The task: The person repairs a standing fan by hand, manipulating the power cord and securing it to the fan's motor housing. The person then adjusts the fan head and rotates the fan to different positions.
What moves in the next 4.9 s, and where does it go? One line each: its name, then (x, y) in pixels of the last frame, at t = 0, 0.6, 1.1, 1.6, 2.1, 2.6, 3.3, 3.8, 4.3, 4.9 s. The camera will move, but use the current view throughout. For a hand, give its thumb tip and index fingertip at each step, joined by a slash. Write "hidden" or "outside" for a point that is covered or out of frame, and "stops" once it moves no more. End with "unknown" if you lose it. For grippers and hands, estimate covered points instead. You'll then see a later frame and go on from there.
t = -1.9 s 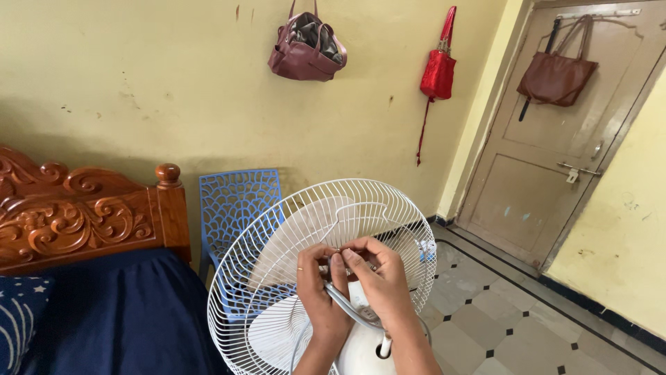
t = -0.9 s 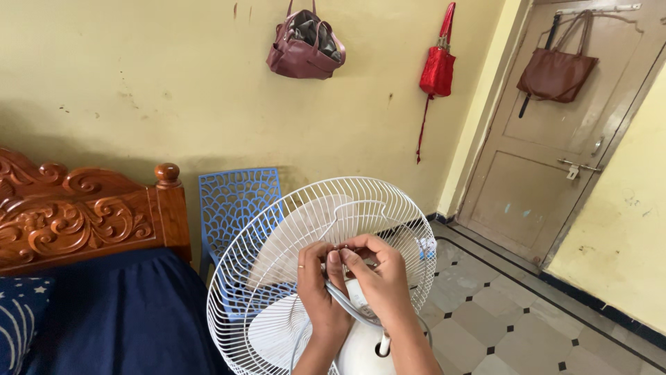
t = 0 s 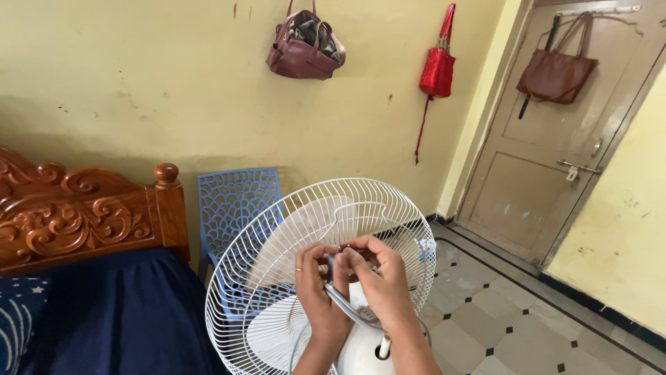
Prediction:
left hand: (340, 255)/(335, 252) (336, 253)/(335, 253) (335, 253)/(333, 250) (340, 255)/(332, 252) (333, 253)/(333, 253) (340, 253)/(332, 248) (356, 258)/(343, 239) (350, 255)/(341, 248) (343, 255)/(336, 251) (350, 252)/(343, 246)
right hand: (346, 250)/(342, 250) (343, 252)/(340, 251) (345, 251)/(338, 250) (346, 251)/(340, 252) (342, 253)/(340, 254) (357, 247)/(349, 246) (359, 242)/(353, 239) (360, 248)/(352, 248) (352, 254)/(346, 253) (352, 243)/(350, 246)

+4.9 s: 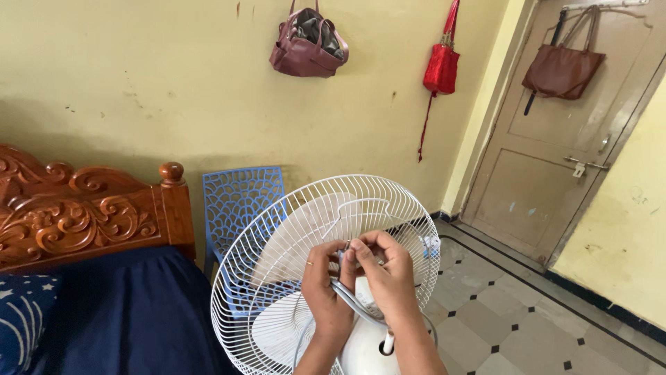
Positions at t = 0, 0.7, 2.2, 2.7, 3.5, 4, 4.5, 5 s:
left hand: (352, 252)/(345, 246) (337, 246)/(336, 245) (331, 248)/(329, 249) (335, 245)/(330, 241) (331, 247)/(329, 245) (336, 243)/(334, 239) (332, 245)/(330, 239) (340, 250)/(338, 246)
right hand: (355, 243)/(353, 246) (350, 243)/(346, 245) (342, 247)/(338, 251) (351, 238)/(345, 239) (345, 251)/(342, 247) (347, 242)/(344, 242) (344, 246)/(338, 242) (345, 241)/(346, 252)

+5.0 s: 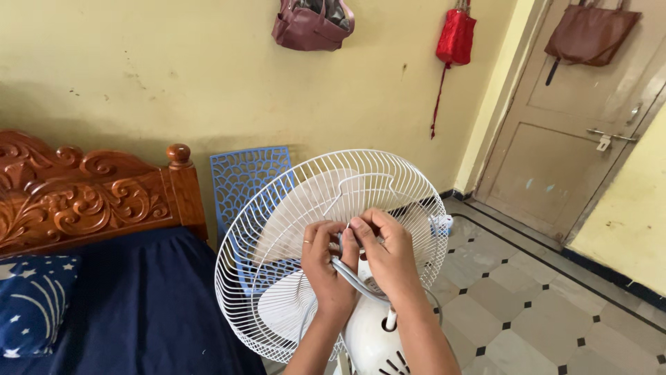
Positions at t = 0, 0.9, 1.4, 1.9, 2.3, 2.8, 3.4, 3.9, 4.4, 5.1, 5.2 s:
left hand: (349, 231)/(346, 227) (348, 231)/(339, 225) (356, 235)/(348, 215) (361, 238)/(342, 219) (358, 236)/(349, 225) (349, 237)/(342, 233) (349, 233)/(344, 240) (348, 230)/(341, 225) (350, 228)/(341, 223) (346, 231)/(341, 232) (344, 227)/(342, 232)
right hand: (354, 222)/(356, 233) (368, 218)/(363, 218) (369, 218)/(361, 215) (364, 228)/(356, 222) (366, 230)/(361, 226) (360, 234)/(355, 231) (355, 234)/(356, 234) (360, 222)/(359, 225) (356, 225)/(352, 223) (360, 233)/(354, 230) (358, 231)/(351, 229)

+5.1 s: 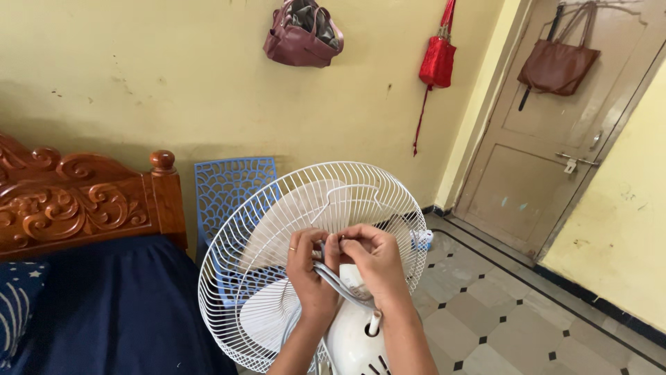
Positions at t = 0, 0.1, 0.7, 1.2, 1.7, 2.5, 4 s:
grey power cord with plug: (333, 280) (332, 281) (348, 277) (346, 275) (354, 277) (346, 277) (351, 279)
left hand: (332, 237)/(327, 238) (330, 233)/(327, 238) (350, 244)/(344, 227) (348, 241)/(345, 236) (363, 252)/(356, 250) (347, 244)/(340, 241) (346, 246)/(345, 245)
right hand: (345, 240)/(339, 237) (343, 238)/(336, 236) (388, 218)/(386, 212) (352, 229)/(354, 223) (383, 223)/(374, 225) (350, 230)/(342, 236) (353, 235)/(345, 237)

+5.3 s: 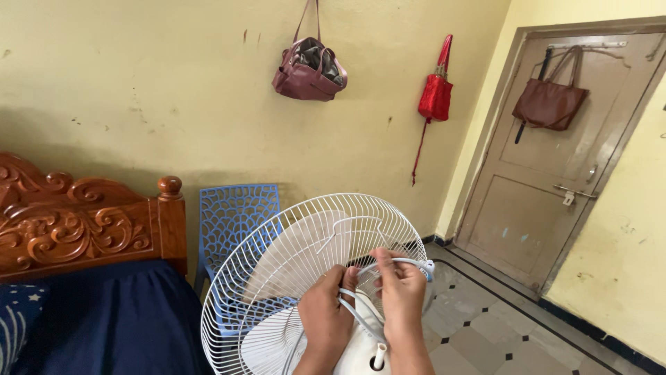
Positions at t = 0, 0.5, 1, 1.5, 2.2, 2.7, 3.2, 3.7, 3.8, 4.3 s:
grey power cord with plug: (358, 302) (360, 302) (364, 313) (353, 329) (331, 340) (332, 322) (339, 312) (363, 283) (303, 364) (303, 364)
white standing fan: (315, 297) (315, 297) (315, 297) (315, 297) (315, 297) (315, 297) (315, 297) (339, 292) (342, 303) (328, 299)
left hand: (354, 271)/(347, 280) (355, 273)/(351, 283) (303, 312)/(312, 296) (353, 360)/(315, 293) (312, 339)/(295, 318) outside/(308, 317) (389, 342)/(386, 300) (358, 283)/(368, 268) (375, 305)/(383, 292) outside/(374, 353)
right hand: (381, 251)/(374, 256) (372, 252)/(371, 262) (425, 246)/(425, 248) (393, 255)/(378, 271) (346, 278)/(344, 280) (393, 253)/(380, 265) (426, 264)/(410, 280) (383, 354)/(397, 314) (371, 362)/(388, 313) (410, 360)/(404, 336)

